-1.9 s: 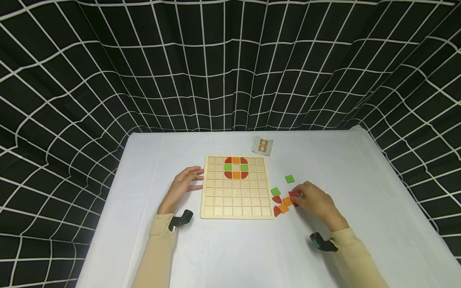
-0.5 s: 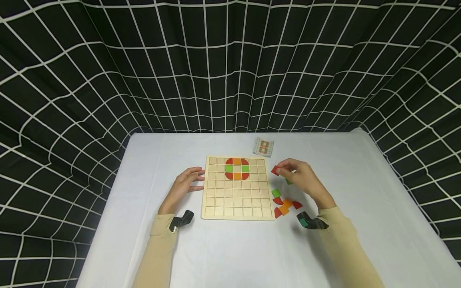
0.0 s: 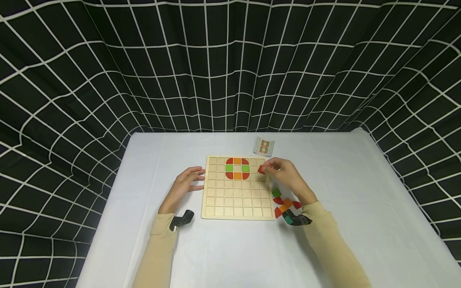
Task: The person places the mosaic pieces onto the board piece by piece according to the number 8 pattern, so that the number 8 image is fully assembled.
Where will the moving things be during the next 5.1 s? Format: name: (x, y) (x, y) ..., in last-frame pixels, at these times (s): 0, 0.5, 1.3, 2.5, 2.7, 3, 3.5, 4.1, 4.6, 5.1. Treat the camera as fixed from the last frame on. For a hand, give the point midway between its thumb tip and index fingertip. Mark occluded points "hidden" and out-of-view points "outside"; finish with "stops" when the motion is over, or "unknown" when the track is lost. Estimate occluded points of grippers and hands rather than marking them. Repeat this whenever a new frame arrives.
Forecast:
red quarter-circle tile: (261, 170) (250, 180) (246, 184) stops
orange square tile: (288, 203) (288, 203) (288, 203) (288, 203) (288, 203) (288, 203) (288, 203) (287, 202) (291, 201) (287, 191)
right hand: (268, 169) (256, 177) (251, 183) (267, 169) (279, 170) (286, 182) (291, 201) (292, 205) (293, 203) (290, 191)

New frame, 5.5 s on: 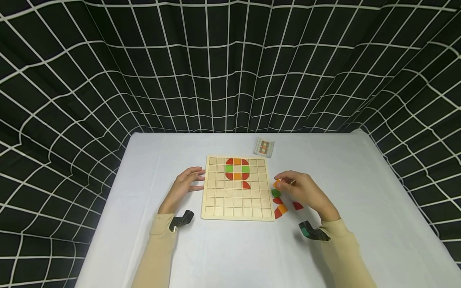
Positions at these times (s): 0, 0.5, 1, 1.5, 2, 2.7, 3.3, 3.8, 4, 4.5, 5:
orange square tile: (277, 183) (264, 182) (255, 177) (249, 177) (241, 182) (237, 184) stops
right hand: (281, 184) (270, 183) (263, 177) (257, 176) (248, 181) (244, 183) (242, 184) (246, 183) (255, 178) (276, 175) (294, 186)

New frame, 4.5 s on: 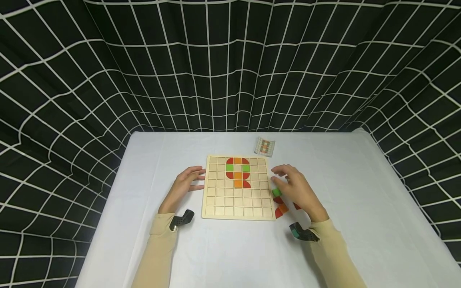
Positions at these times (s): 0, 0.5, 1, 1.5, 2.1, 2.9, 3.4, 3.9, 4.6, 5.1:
red quarter-circle tile: (297, 206) (297, 206) (297, 206) (296, 204) (298, 204) (301, 204) (301, 204) (300, 203) (288, 184) (266, 177)
right hand: (277, 175) (295, 185) (299, 198) (298, 208) (299, 205) (303, 203) (303, 205) (302, 203) (292, 184) (268, 179)

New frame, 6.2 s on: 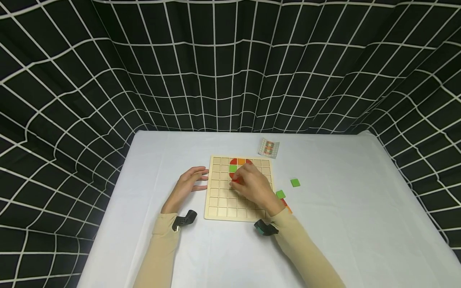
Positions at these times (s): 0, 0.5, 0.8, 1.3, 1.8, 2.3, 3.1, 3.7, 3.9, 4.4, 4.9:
right hand: (237, 183) (235, 183) (235, 184) (234, 184) (234, 185) (235, 186) (233, 189) (236, 185) (239, 183) (263, 170) (289, 167)

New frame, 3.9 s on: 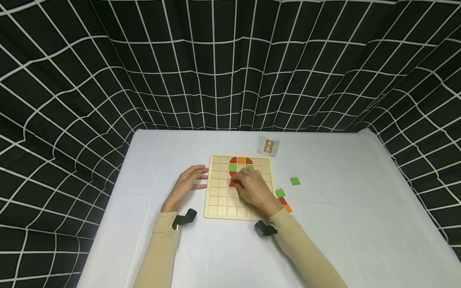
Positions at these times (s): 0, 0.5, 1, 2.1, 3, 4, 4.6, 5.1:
green square tile: (295, 181) (295, 181) (295, 181) (295, 181) (293, 180) (262, 176) (251, 187) (250, 193)
right hand: (239, 182) (263, 169) (289, 166) (304, 177) (300, 180) (269, 176) (258, 187) (255, 192)

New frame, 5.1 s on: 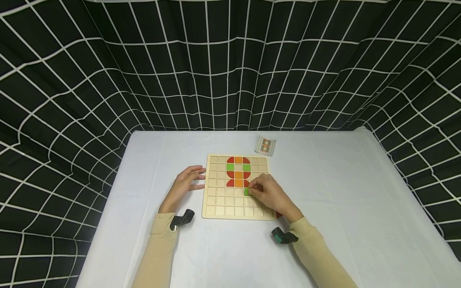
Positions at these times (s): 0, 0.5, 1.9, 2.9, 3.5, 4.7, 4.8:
green square tile: hidden hidden (277, 192) (276, 174) (261, 160) (232, 179) (231, 182)
right hand: (252, 191) (253, 191) (282, 191) (283, 174) (268, 159) (237, 177) (236, 180)

